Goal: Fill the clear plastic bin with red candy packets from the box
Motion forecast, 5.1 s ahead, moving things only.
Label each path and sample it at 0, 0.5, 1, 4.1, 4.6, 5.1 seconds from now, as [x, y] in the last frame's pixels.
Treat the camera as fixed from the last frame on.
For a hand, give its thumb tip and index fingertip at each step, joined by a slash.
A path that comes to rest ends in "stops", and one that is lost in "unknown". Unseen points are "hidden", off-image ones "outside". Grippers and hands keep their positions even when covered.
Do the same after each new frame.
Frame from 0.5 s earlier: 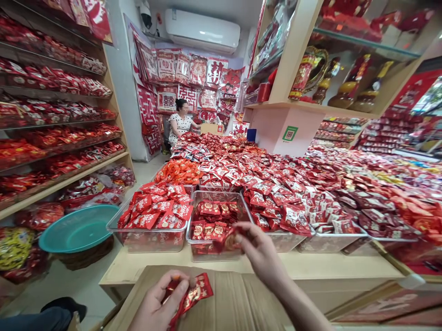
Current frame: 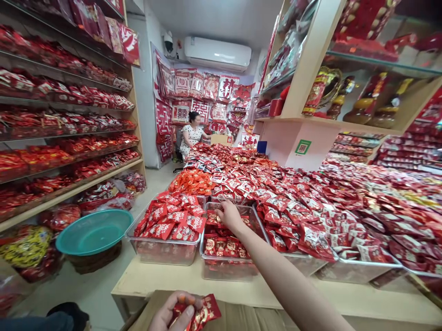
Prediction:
red and gold candy packet: [208, 308] [202, 304] [213, 304] [220, 223] hidden hidden
bunch of red candy packets: [184, 318] [176, 317] [181, 322] hidden hidden [174, 326]
right hand: [215, 211]/[216, 211] [215, 218]/[214, 212] [222, 299]/[225, 289] [225, 223]/[221, 214] [219, 220]/[211, 217] [210, 266]/[200, 252]

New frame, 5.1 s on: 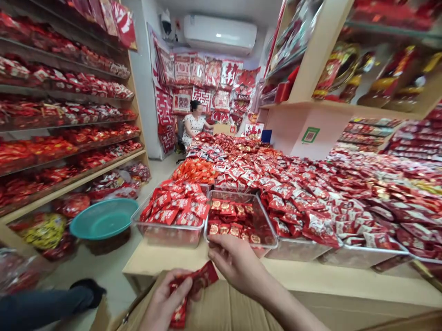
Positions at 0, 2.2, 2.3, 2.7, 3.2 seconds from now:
red and gold candy packet: [204, 277] [240, 207] [239, 212] hidden hidden
bunch of red candy packets: [178, 305] hidden hidden [177, 302] [190, 299]
right hand: [212, 251]/[203, 239] [237, 217]/[239, 213] [239, 217]/[239, 213] [179, 324]/[184, 291] [194, 318]/[189, 301]

